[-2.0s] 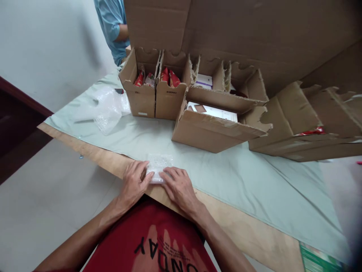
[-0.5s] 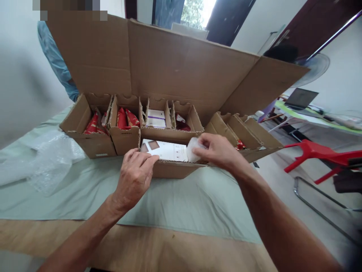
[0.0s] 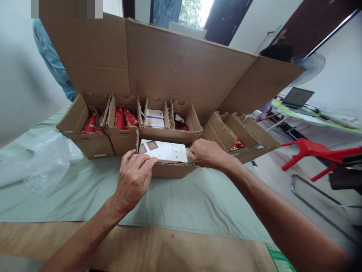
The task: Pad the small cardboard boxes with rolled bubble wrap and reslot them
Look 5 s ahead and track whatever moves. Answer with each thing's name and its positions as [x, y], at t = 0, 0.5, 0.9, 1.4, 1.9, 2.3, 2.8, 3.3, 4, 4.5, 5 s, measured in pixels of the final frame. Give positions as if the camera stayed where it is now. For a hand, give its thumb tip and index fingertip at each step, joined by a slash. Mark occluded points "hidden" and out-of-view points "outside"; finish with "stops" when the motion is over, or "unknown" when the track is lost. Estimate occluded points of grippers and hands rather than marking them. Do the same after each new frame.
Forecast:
bubble wrap sheet: [189, 154] [190, 153] [183, 184] [258, 238] [249, 222] [254, 199] hidden hidden hidden hidden hidden
small cardboard box with white carton: [167, 159] [166, 159] [143, 180] [218, 211] [217, 202] [232, 175] [212, 155] [209, 139] [209, 133] stops
small cardboard box with dark red pouches: [185, 119] [185, 119] [185, 119] [185, 119] [185, 119] [185, 119] [185, 119] [185, 119] [186, 129] [217, 190] [231, 249]
right hand: [190, 152]/[193, 157] [198, 168]/[197, 158] [186, 202]/[185, 180] [243, 256]/[259, 226] [233, 231]/[265, 210] [227, 202]/[277, 200] [207, 175]/[240, 172] [198, 165]/[205, 153] [183, 138]/[181, 130] [215, 215]/[207, 211] [262, 270]/[252, 234]

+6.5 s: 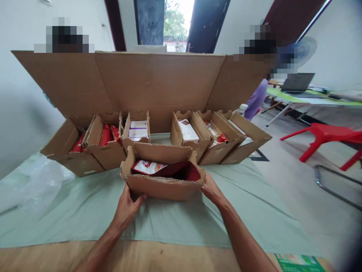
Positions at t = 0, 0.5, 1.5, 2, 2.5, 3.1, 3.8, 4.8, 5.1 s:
small cardboard box with dark red pouches: [164, 175] [174, 165] [165, 167] stops
bubble wrap sheet: [41, 185] [41, 185] [101, 222] [144, 253] [166, 239] [176, 232] [169, 258] [165, 255] [165, 265]
left hand: [145, 193]/[137, 182] [142, 191]/[136, 172] [97, 268]/[101, 267] [119, 264]/[124, 244] [139, 221]/[144, 221] [137, 223]/[147, 221] [152, 265]/[160, 240] outside/[138, 267] outside

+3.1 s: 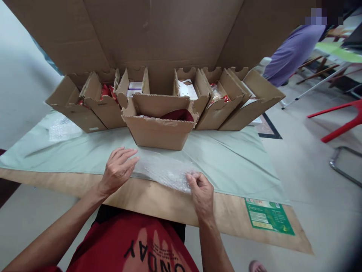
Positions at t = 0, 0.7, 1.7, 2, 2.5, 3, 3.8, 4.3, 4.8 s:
bubble wrap sheet: [163, 169] [157, 187] [155, 185] [153, 189] [156, 193] [162, 195] [137, 181] [132, 165] [132, 166]
left hand: [132, 162]/[140, 161] [145, 191]/[153, 178] [122, 216]/[134, 190] [120, 209]/[132, 192] [130, 181]/[129, 187] [138, 179]/[136, 177] [132, 186]/[139, 182] [125, 180]/[126, 163] [127, 184]/[129, 175]
right hand: [189, 173]/[191, 181] [170, 182]/[168, 170] [185, 220]/[179, 206] [186, 218]/[183, 219] [190, 186]/[192, 183] [191, 195]/[194, 196] [153, 204]/[150, 200] [141, 177]/[147, 162] [147, 182]/[139, 179]

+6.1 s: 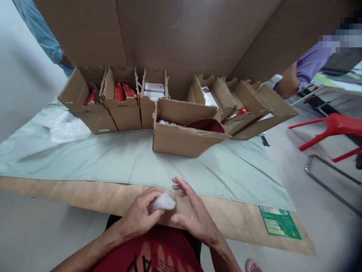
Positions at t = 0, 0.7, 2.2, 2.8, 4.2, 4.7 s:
small cardboard box with dark red pouches: [187, 130] [191, 128] [190, 134] [187, 130] [181, 158] [178, 145]
bubble wrap sheet: [163, 202] [238, 95] [179, 134] [186, 131] [182, 165] [188, 144]
left hand: [161, 208]/[166, 201] [157, 137]/[165, 130] [156, 144]/[164, 142] [155, 144]/[152, 125] [154, 198]/[144, 171] [166, 208]/[176, 189]
right hand: [169, 216]/[175, 179] [251, 118]/[253, 112] [196, 137]/[196, 141] [223, 130]/[220, 130] [208, 167]/[205, 153] [205, 131]/[204, 120]

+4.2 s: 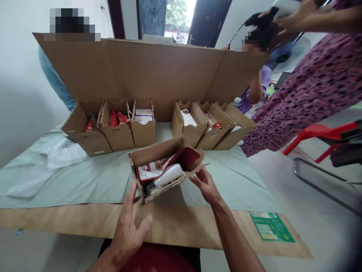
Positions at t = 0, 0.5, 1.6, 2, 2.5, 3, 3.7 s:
small cardboard box with dark red pouches: [167, 169] [165, 159] [170, 152] [179, 149] [172, 136] [168, 119] [168, 119]
bubble wrap sheet: [169, 175] [174, 157] [175, 150] [183, 147] [175, 134] [172, 118] [172, 118]
left hand: [145, 211]/[135, 185] [158, 222]/[165, 199] [161, 178]/[156, 165] [168, 177]/[165, 160] [160, 157]/[157, 149] [161, 149]/[159, 144] [134, 185]/[138, 179]
right hand: [190, 175]/[188, 163] [184, 145]/[184, 136] [184, 146]/[179, 135] [197, 143]/[187, 135] [189, 144]/[180, 142] [180, 158]/[177, 156] [147, 135]/[146, 136]

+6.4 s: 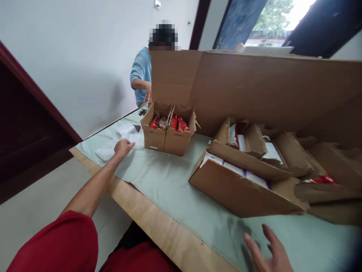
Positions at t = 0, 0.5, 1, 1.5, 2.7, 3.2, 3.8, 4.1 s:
bubble wrap sheet: [131, 141] [145, 161] [198, 214] [210, 224] [218, 243] [213, 239] [210, 238] [221, 253]
left hand: [132, 143]/[130, 146] [144, 170]/[142, 172] [187, 225]/[193, 220] [191, 207]/[211, 205] [199, 261]/[205, 255] [189, 227]/[200, 220] [175, 250]/[188, 231] [174, 248]/[186, 236]
right hand: [247, 226]/[262, 218] [247, 223]/[252, 214] [215, 231]/[210, 228] [212, 242]/[212, 244] [245, 238]/[244, 232] [235, 241]/[242, 223] outside outside

